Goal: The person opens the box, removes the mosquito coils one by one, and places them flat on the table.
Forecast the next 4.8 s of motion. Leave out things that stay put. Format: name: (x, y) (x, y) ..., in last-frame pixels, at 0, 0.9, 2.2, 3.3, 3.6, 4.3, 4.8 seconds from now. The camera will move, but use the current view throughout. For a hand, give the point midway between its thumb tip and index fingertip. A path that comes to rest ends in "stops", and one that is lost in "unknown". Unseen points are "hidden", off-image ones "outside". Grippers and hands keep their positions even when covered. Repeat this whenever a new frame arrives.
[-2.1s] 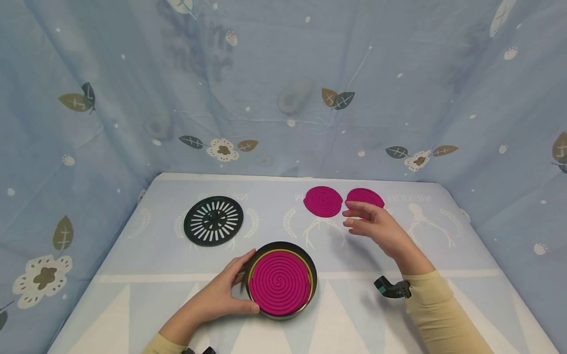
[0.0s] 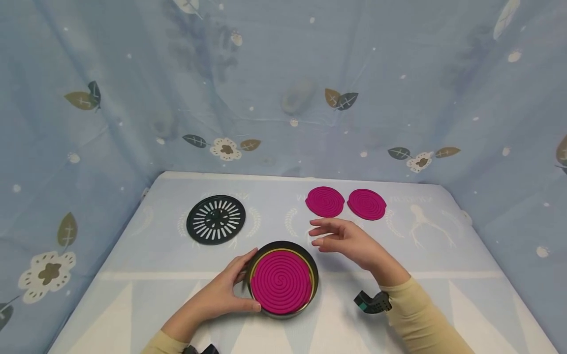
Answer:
magenta spiral mosquito coil: (282, 281) (282, 281) (280, 282) (280, 281) (280, 282) (284, 277) (298, 255)
right hand: (312, 234) (291, 251) (293, 250) (297, 267) (296, 268) (301, 262) (316, 246)

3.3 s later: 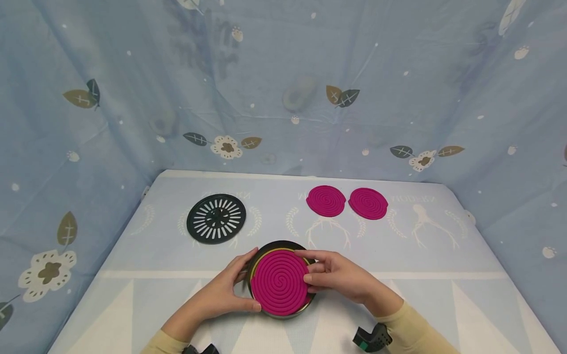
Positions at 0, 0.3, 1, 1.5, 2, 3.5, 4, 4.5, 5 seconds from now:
magenta spiral mosquito coil: (280, 281) (280, 282) (284, 277) (299, 255) (318, 238) (366, 210) (379, 207) (393, 204) (406, 203)
right hand: (297, 267) (296, 269) (301, 262) (317, 246) (337, 232) (384, 212) (397, 209) (413, 205) (424, 206)

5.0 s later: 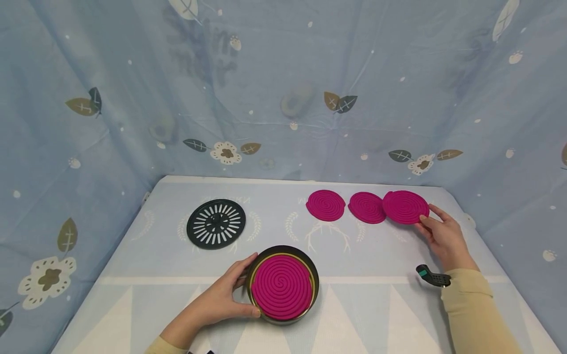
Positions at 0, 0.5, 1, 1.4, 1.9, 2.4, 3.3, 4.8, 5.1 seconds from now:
right hand: (424, 209) (431, 214) (429, 216) (436, 217) (444, 218) (443, 216) (412, 209) (339, 228) (329, 236)

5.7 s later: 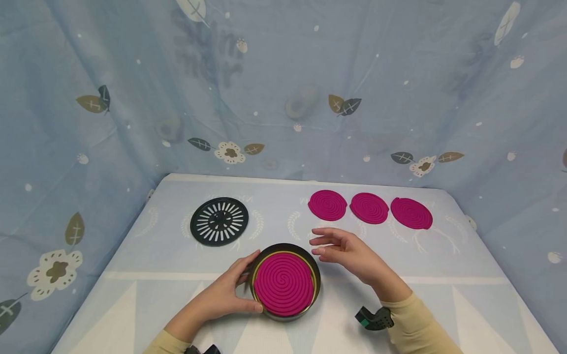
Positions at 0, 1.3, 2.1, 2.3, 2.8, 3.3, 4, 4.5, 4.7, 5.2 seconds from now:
magenta spiral mosquito coil: (283, 284) (282, 284) (281, 283) (281, 283) (284, 285) (283, 284) (284, 284) (300, 276) (309, 268) (322, 258)
right hand: (313, 242) (293, 254) (295, 253) (297, 254) (304, 259) (301, 269) (299, 271) (319, 266) (327, 261) (343, 253)

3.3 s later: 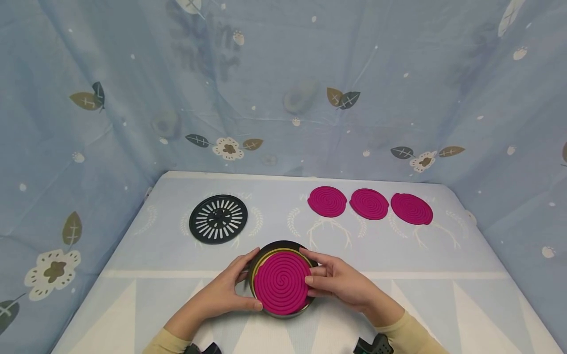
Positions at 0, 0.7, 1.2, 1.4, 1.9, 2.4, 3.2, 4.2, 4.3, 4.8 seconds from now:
magenta spiral mosquito coil: (283, 282) (284, 282) (300, 273) (308, 265) (321, 255) (332, 249) (339, 242) stops
right hand: (301, 266) (298, 268) (318, 263) (327, 258) (343, 250) (352, 247) (357, 242) (355, 243) (356, 243) (361, 244)

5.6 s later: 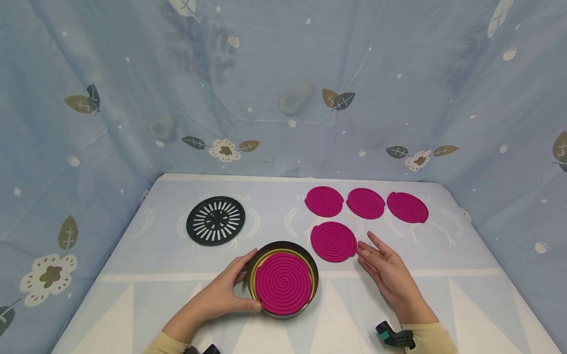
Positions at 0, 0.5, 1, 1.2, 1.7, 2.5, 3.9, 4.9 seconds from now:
right hand: (364, 242) (362, 243) (359, 244) (359, 243) (360, 243) (346, 242) (302, 246) (284, 250)

